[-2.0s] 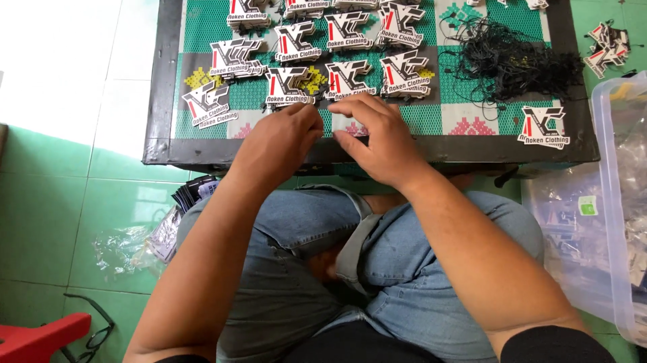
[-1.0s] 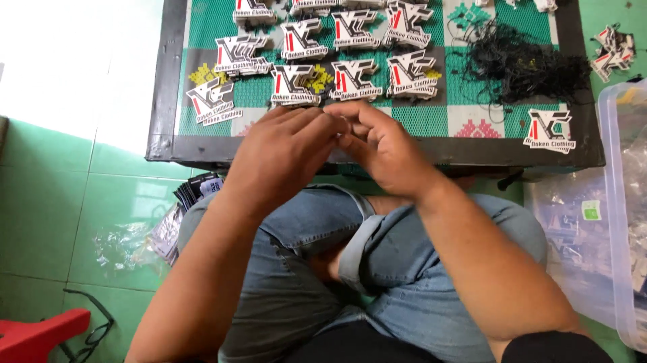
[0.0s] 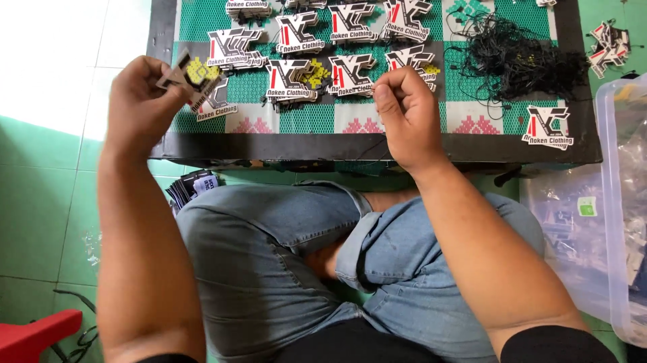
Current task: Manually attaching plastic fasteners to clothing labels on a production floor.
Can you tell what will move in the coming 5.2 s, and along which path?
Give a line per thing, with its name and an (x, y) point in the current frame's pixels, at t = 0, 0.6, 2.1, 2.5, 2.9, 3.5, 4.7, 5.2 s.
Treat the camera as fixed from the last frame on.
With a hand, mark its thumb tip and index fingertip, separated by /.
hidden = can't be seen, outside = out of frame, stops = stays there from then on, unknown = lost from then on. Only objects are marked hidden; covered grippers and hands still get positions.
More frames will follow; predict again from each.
Noken Clothing logo tag: (190, 79) (329, 119) (326, 131) (324, 134) (341, 146) (273, 84) (219, 50) (219, 50)
black string fastener: hidden (348, 101) (337, 118) (342, 122) (362, 124) (297, 96) hidden hidden
left hand: (183, 94)/(173, 83) (328, 120)/(328, 112) (329, 133)/(337, 117) (328, 136)/(337, 122) (334, 147)/(337, 141) (274, 74)/(270, 75) (295, 111)/(287, 93) (210, 106)/(191, 107)
right hand: (377, 87)/(376, 95) (356, 99)/(353, 104) (340, 120)/(338, 109) (346, 113)/(342, 113) (378, 111)/(375, 114) (336, 128)/(330, 118) (387, 79)/(396, 75) (384, 81)/(386, 77)

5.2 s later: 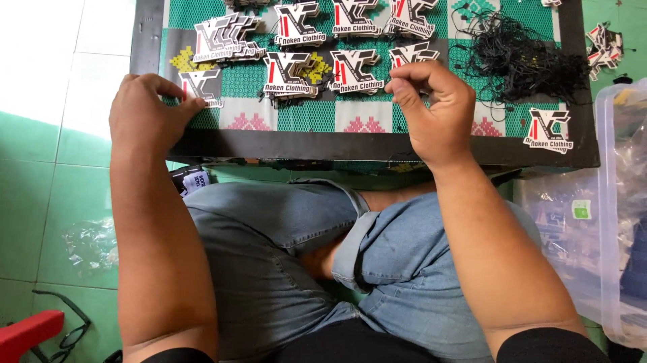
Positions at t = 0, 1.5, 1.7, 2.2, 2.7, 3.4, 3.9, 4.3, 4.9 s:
Noken Clothing logo tag: (201, 89) (327, 120) (327, 122) (324, 121) (325, 122) (324, 126) (321, 133) (318, 133) (305, 137)
black string fastener: (387, 89) (346, 116) (344, 117) (337, 120) (340, 119) (340, 121) (340, 117) (343, 117) (344, 133)
left hand: (202, 99)/(182, 100) (324, 127)/(322, 116) (325, 129)/(324, 117) (324, 131)/(323, 116) (327, 132)/(326, 115) (328, 135)/(313, 84) (331, 141)/(324, 90) (331, 142)/(332, 97) (329, 136)/(335, 120)
right hand: (391, 80)/(393, 76) (350, 118)/(349, 127) (348, 116)/(347, 126) (344, 122)/(344, 130) (345, 119)/(345, 127) (347, 120)/(347, 124) (345, 117)/(338, 112) (350, 115)/(347, 114) (357, 127)/(353, 127)

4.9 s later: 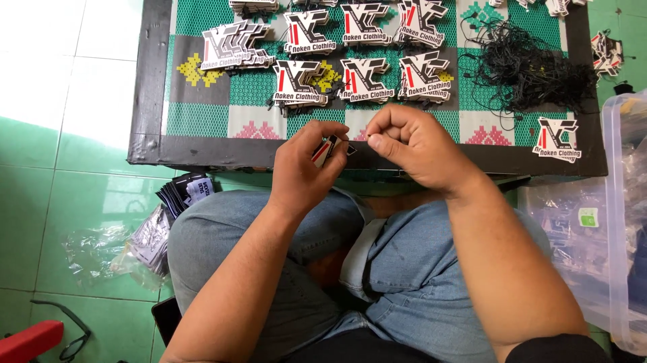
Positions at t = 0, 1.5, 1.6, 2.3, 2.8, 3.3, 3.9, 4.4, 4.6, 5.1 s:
Noken Clothing logo tag: (323, 150) (320, 168) (320, 168) (333, 169) (334, 198) (309, 150) (224, 37) (236, 34) (239, 35) hidden
black string fastener: (355, 142) (349, 159) (347, 159) (355, 152) hidden hidden hidden hidden hidden hidden
left hand: (339, 144)/(346, 128) (330, 173)/(337, 155) (329, 173)/(337, 155) (338, 174)/(344, 154) (330, 189)/(336, 174) (305, 136)/(285, 98) (217, 24)/(203, 11) (249, 38)/(192, 25) (251, 44)/(206, 25) (273, 38)/(217, 15)
right hand: (369, 136)/(365, 135) (367, 148)/(366, 158) (365, 148)/(363, 157) (370, 130)/(369, 142) (370, 130)/(367, 142) (326, 170)/(322, 173) (335, 160)/(329, 162) stops

